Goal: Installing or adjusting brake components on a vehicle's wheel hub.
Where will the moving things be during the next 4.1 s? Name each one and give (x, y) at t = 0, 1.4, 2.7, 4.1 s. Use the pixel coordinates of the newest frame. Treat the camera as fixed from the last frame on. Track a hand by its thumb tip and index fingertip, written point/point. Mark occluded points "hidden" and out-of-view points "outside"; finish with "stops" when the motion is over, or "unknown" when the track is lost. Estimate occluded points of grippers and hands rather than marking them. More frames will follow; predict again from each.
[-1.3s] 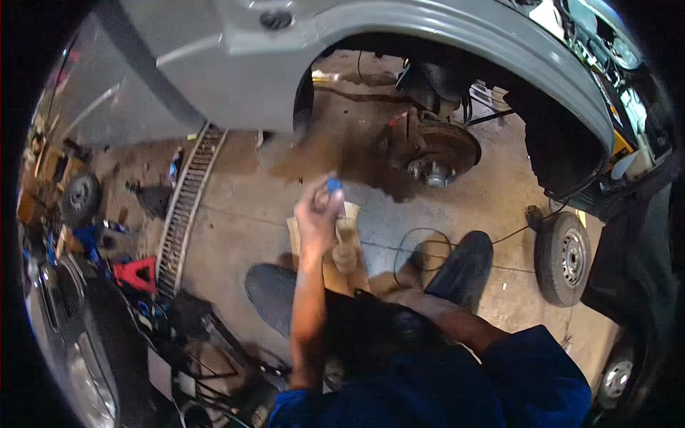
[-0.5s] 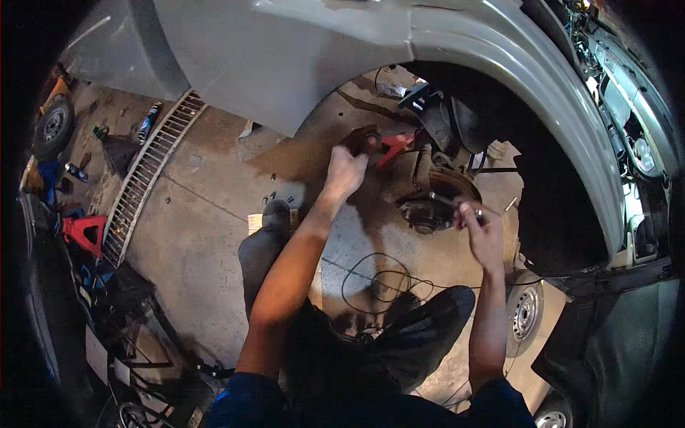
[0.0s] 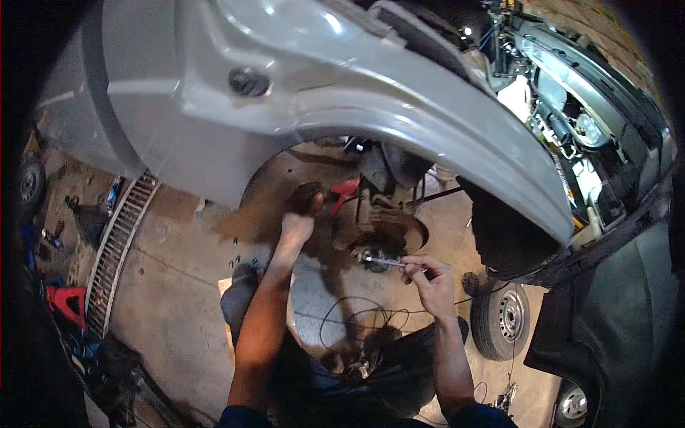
silver wrench: (390, 262) (395, 251) (363, 197) (369, 205)
left hand: (320, 194)/(319, 188) (323, 184)/(318, 177) (348, 206)/(343, 196) (358, 215)/(354, 209)
right hand: (409, 269)/(404, 264) (416, 252)/(413, 250) (375, 191)/(376, 194) (382, 191)/(381, 196)

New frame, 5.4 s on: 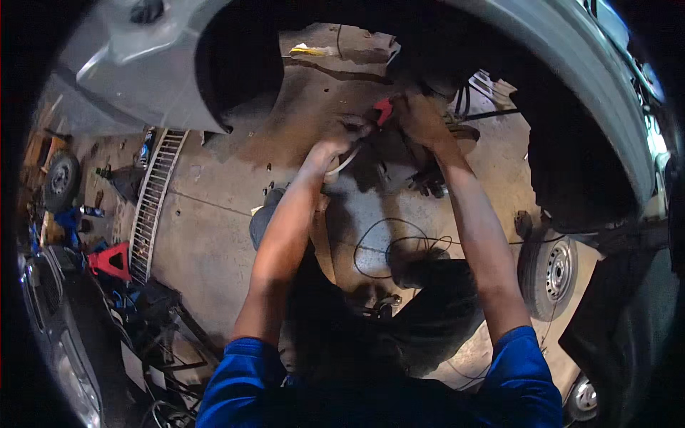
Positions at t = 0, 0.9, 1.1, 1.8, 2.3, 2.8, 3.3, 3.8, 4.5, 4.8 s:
left hand: (369, 130)/(372, 128) (382, 136)/(381, 127) (393, 132)/(386, 125) (383, 134)/(378, 127) (378, 130)/(376, 124) stops
right hand: (396, 98)/(399, 98) (407, 67)/(405, 72) (401, 67)/(404, 73) (383, 63)/(390, 72) (382, 66)/(388, 75) (374, 66)/(373, 87) (371, 63)/(368, 89) stops

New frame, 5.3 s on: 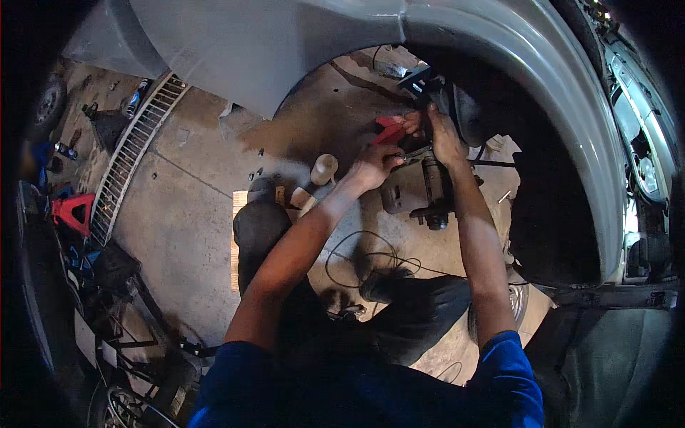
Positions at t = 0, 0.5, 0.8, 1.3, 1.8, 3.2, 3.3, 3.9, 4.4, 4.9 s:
silver wrench: (414, 153) (414, 153) (413, 154) (414, 153) (420, 155) (421, 155) (419, 153) (421, 155) (416, 148) (414, 139)
left hand: (402, 161)/(400, 153) (400, 161)/(398, 152) (399, 161)/(398, 153) (400, 161)/(399, 152) (403, 161)/(402, 152) (403, 162)/(401, 153) (401, 163)/(399, 154) (402, 161)/(401, 153) (405, 163)/(403, 153) (410, 177)/(410, 171)
right hand: (434, 102)/(413, 119) (432, 102)/(413, 119) (432, 103)/(408, 119) (433, 103)/(409, 118) (446, 113)/(435, 112) (460, 135)/(454, 123) (472, 153)/(467, 134) (453, 126)/(448, 117) (420, 91)/(422, 91) (417, 120)/(416, 121)

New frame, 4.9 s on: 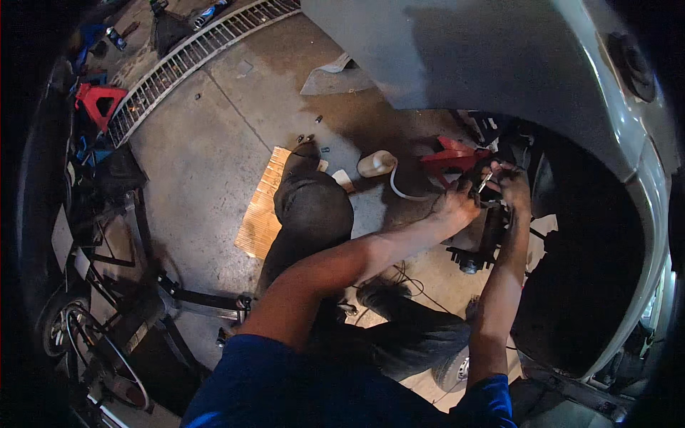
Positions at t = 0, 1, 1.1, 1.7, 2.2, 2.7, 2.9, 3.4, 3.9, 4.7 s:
silver wrench: (485, 182) (481, 178) (482, 178) (488, 202) (482, 190) hidden hidden hidden (468, 196) hidden
left hand: (465, 214)/(468, 208) (474, 218)/(472, 215) (473, 216)/(471, 214) (466, 205)/(466, 203) (461, 193)/(464, 179) (463, 189)/(470, 172) (451, 194)/(453, 179) (453, 192)/(453, 181) (466, 193)/(461, 184) (431, 170)/(432, 154)
right hand: (496, 166)/(493, 166) (488, 157)/(480, 154) (489, 155)/(481, 151) (520, 199)/(508, 198) (517, 196)/(508, 192) (513, 199)/(503, 196) (502, 201)/(494, 197) (494, 201)/(500, 194) (505, 203)/(507, 196) (508, 173)/(509, 172)

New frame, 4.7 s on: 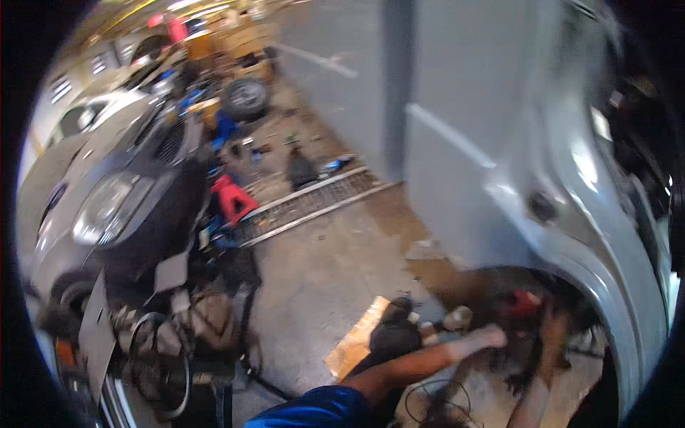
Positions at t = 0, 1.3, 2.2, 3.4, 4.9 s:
left hand: (491, 312)/(493, 299) (498, 323)/(507, 315) (520, 328)/(517, 321) stops
right hand: (551, 300)/(555, 300) outside outside (499, 360)/(502, 371) (501, 361)/(502, 371)

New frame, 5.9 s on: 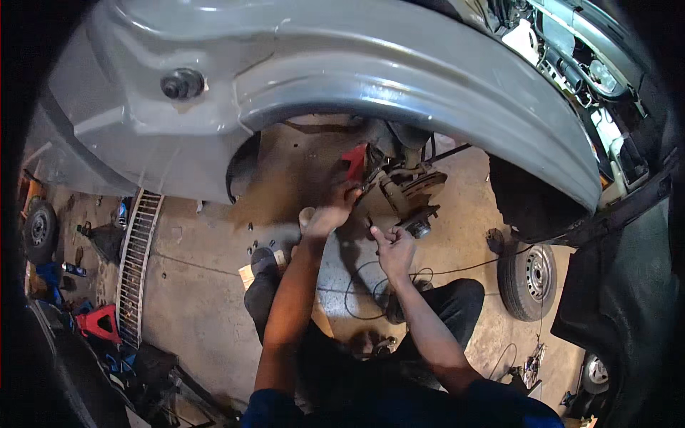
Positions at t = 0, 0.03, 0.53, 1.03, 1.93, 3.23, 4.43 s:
left hand: (357, 189)/(353, 183) (361, 189)/(358, 183) (355, 190)/(353, 185) (359, 189)/(355, 184) (362, 188)/(360, 184) (368, 187)/(365, 182) (376, 189)/(375, 190)
right hand: (375, 229)/(387, 238) (378, 229)/(390, 237) (374, 229)/(385, 234) (375, 230)/(387, 235) (380, 230)/(390, 236) (370, 146)/(378, 141) (319, 138)/(332, 140)

